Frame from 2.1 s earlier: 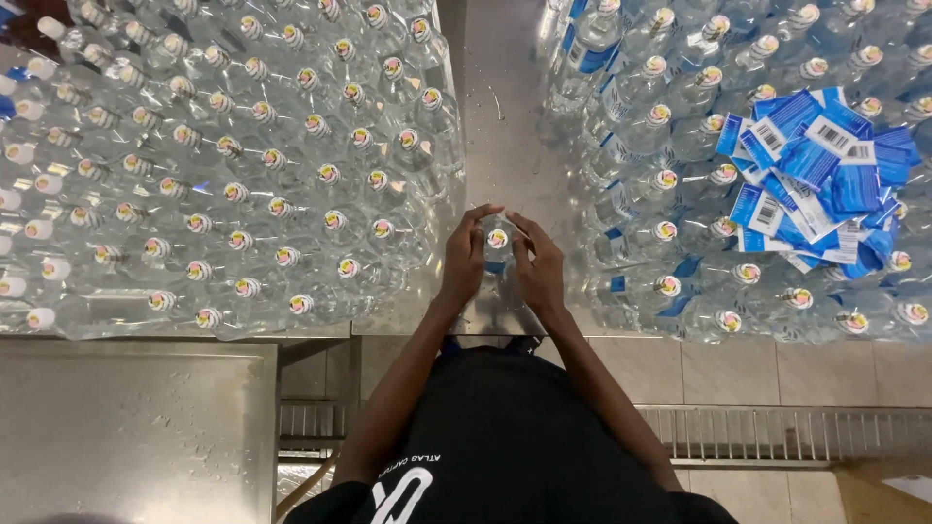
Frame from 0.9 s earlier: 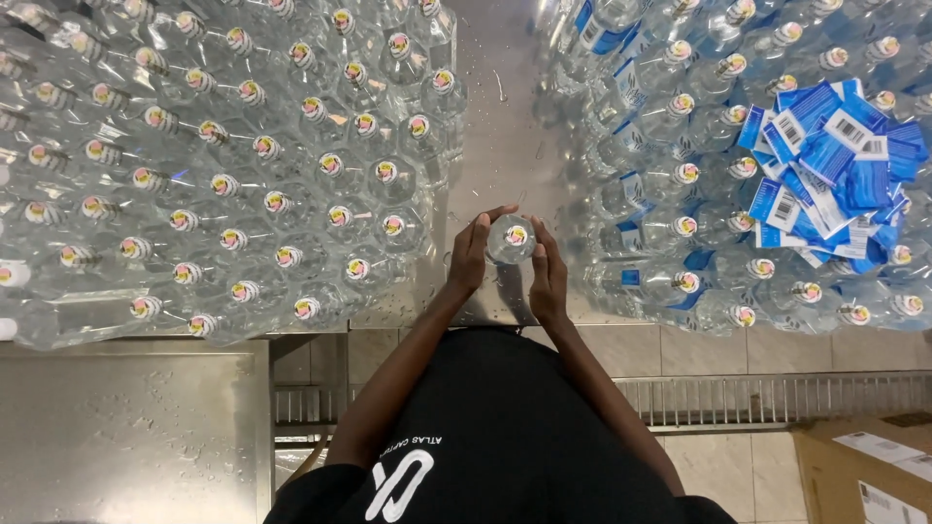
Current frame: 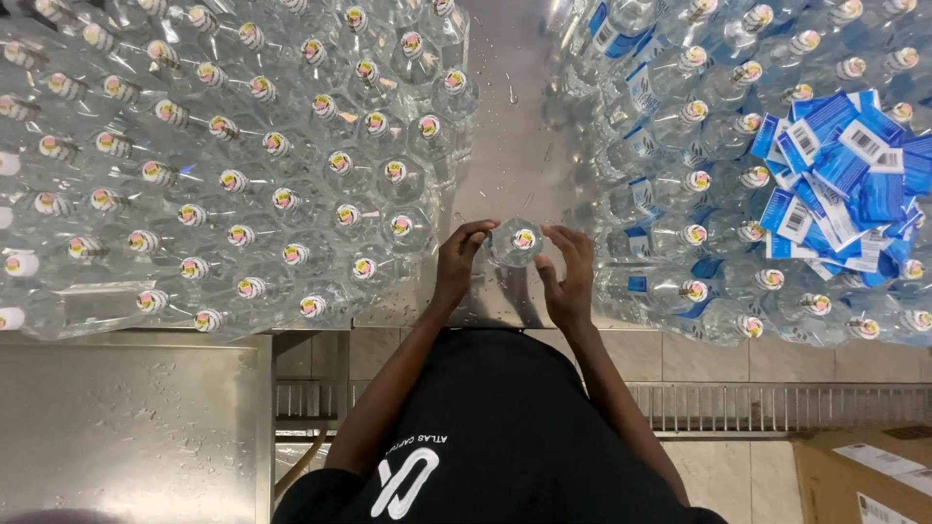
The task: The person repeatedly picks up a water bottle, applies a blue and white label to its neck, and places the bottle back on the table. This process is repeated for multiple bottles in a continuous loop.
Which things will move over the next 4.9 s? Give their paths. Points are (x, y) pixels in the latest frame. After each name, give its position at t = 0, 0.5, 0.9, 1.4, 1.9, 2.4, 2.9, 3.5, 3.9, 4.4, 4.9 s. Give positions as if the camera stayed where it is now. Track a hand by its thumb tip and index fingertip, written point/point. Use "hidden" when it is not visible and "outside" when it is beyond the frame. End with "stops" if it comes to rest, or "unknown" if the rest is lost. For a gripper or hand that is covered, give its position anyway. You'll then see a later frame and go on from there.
clear water bottle: (515, 245) (516, 240) (582, 124) (624, 61) stops
blue and white label: hidden hidden (566, 128) (605, 86) stops
blue and white label: (862, 143) (862, 143) (862, 143) (862, 143) (869, 157) (605, 206) (542, 237) (530, 236) (519, 257) (523, 253) (527, 251)
left hand: (481, 229)/(494, 223) (490, 217)/(495, 221) (505, 190)/(503, 180) (490, 244)/(487, 235) (514, 239)/(521, 236) (598, 200)/(595, 189) (539, 195)/(548, 245) (535, 216)/(539, 196) (508, 211)/(516, 210) (523, 212)/(533, 259) (512, 192)/(510, 230)
right hand: (540, 256)/(545, 226) (507, 245)/(524, 222) (584, 117)/(592, 91) (774, 121)/(798, 100) (863, 168)/(863, 156) (652, 198)/(639, 202) (550, 207)/(558, 234) (542, 236)/(546, 238) (536, 242)/(538, 235) (489, 273)/(501, 282) (524, 255)/(541, 240)

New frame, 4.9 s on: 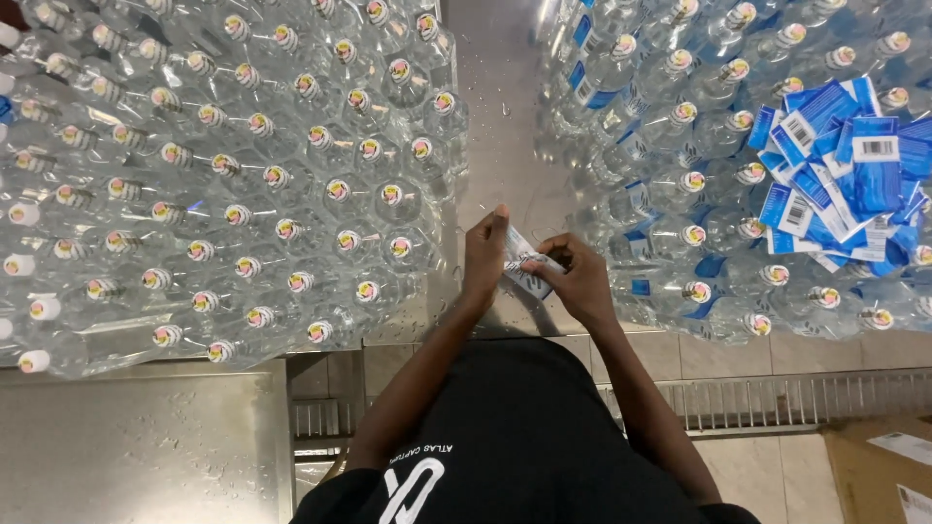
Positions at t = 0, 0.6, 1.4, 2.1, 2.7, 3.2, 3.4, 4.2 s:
clear water bottle: (446, 122) (446, 122) (446, 122) (446, 122) (500, 180) (566, 247) stops
blue and white label: (526, 262) (524, 252) (518, 260) (470, 290) (465, 272) (535, 274) (563, 266) (566, 227)
left hand: (506, 205)/(507, 243) (528, 251)/(529, 234) (502, 247)/(516, 251) (440, 279)/(471, 264) (432, 245)/(456, 241) (541, 246)/(558, 240) (557, 237)/(572, 230) (557, 200)/(562, 195)
right hand: (523, 267)/(539, 250) (535, 248)/(535, 259) (536, 248)/(532, 253) (464, 174)/(475, 129) (481, 214)/(513, 158) (590, 259)/(574, 253) (586, 248)/(579, 223) (599, 228)/(592, 226)

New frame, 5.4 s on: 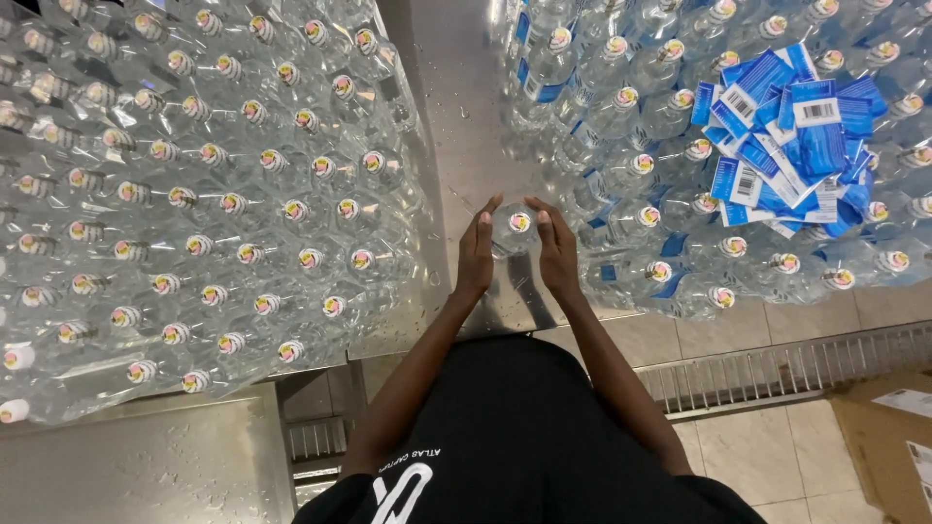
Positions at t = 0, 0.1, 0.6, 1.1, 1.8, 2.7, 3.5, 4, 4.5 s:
clear water bottle: (514, 230) (514, 231) (515, 231) (511, 233) (553, 122) stops
blue and white label: hidden hidden hidden hidden hidden (794, 126) (729, 167) (508, 230) (489, 262)
left hand: (485, 214)/(499, 195) (484, 216)/(496, 197) (490, 244)/(488, 236) (487, 237)/(486, 234) (481, 228)/(477, 219) (492, 263)/(492, 252) (537, 236)/(548, 227) (512, 197)/(522, 231) (463, 199)/(467, 241)
right hand: (545, 211)/(527, 196) (547, 213)/(529, 198) (546, 216)/(529, 205) (504, 248)/(506, 210) (573, 164)/(590, 122) (792, 118)/(794, 114) (747, 153)/(748, 151) (474, 261)/(495, 272) (485, 260)/(507, 240)

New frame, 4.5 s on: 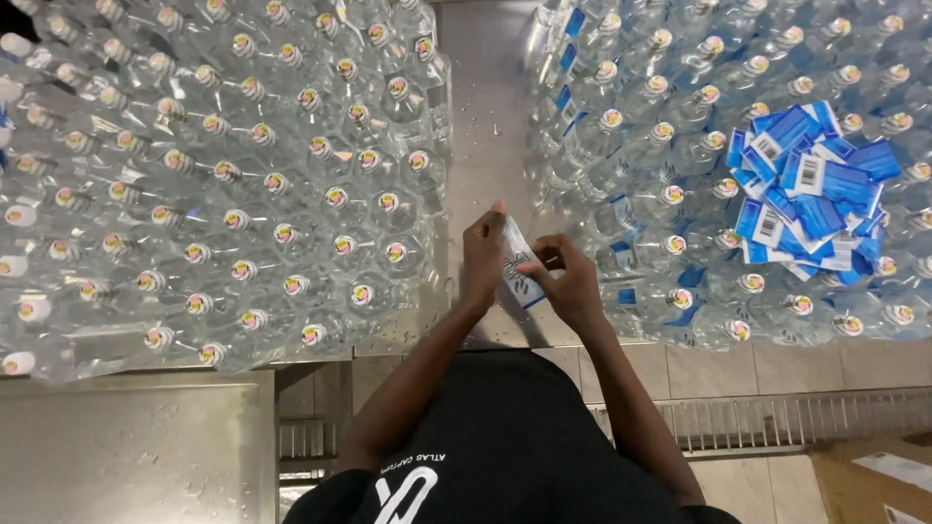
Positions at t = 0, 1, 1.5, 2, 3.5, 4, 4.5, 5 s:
clear water bottle: (421, 176) (421, 176) (421, 176) (421, 176) (421, 176) (421, 176) (497, 243) (499, 242)
blue and white label: (520, 265) (519, 263) (484, 277) (430, 302) (508, 222) (509, 231) (498, 252) (501, 254)
left hand: (505, 201)/(503, 242) (514, 284)/(514, 252) (465, 265)/(450, 276) (428, 293)/(428, 271) (508, 202)/(507, 192) (508, 207)/(514, 201) (477, 224)/(490, 199) (483, 242)/(495, 205)
right hand: (515, 263)/(537, 247) (529, 261)/(526, 265) (503, 273)/(512, 269) (432, 222)/(444, 170) (526, 239)/(528, 220) (513, 216)/(521, 191) (519, 227)/(506, 211) (518, 234)/(511, 207)

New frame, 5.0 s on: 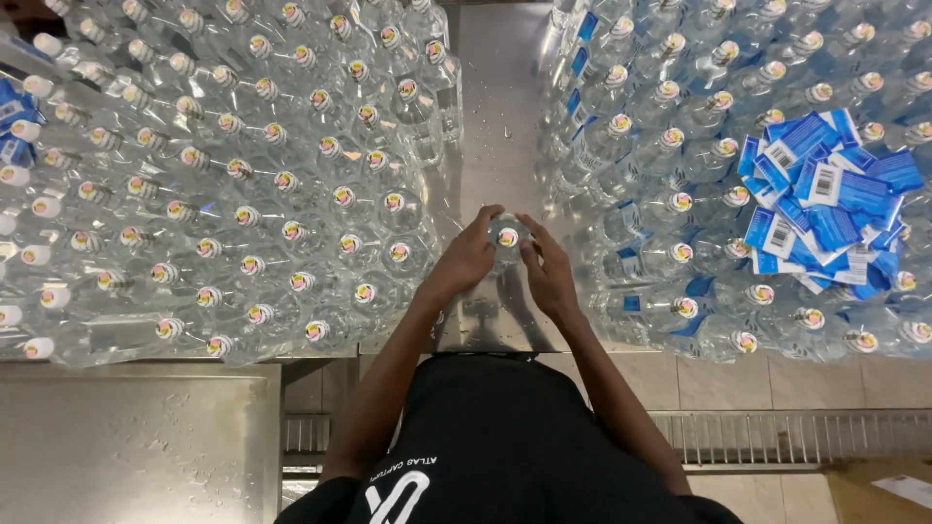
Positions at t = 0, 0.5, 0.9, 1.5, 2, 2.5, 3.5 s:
clear water bottle: (505, 246) (504, 245) (505, 243) (504, 244) (505, 245) (503, 248) (561, 211)
left hand: (489, 245)/(502, 209) (486, 227)/(494, 212) (480, 232)/(492, 219) (474, 239)/(488, 223) (473, 239)/(488, 220) (475, 253)/(476, 243) (528, 205)/(528, 203)
right hand: (523, 239)/(517, 211) (522, 236)/(513, 214) (529, 235)/(519, 215) (533, 235)/(520, 218) (534, 232)/(520, 220) (515, 241)/(517, 220) (558, 202)/(569, 188)

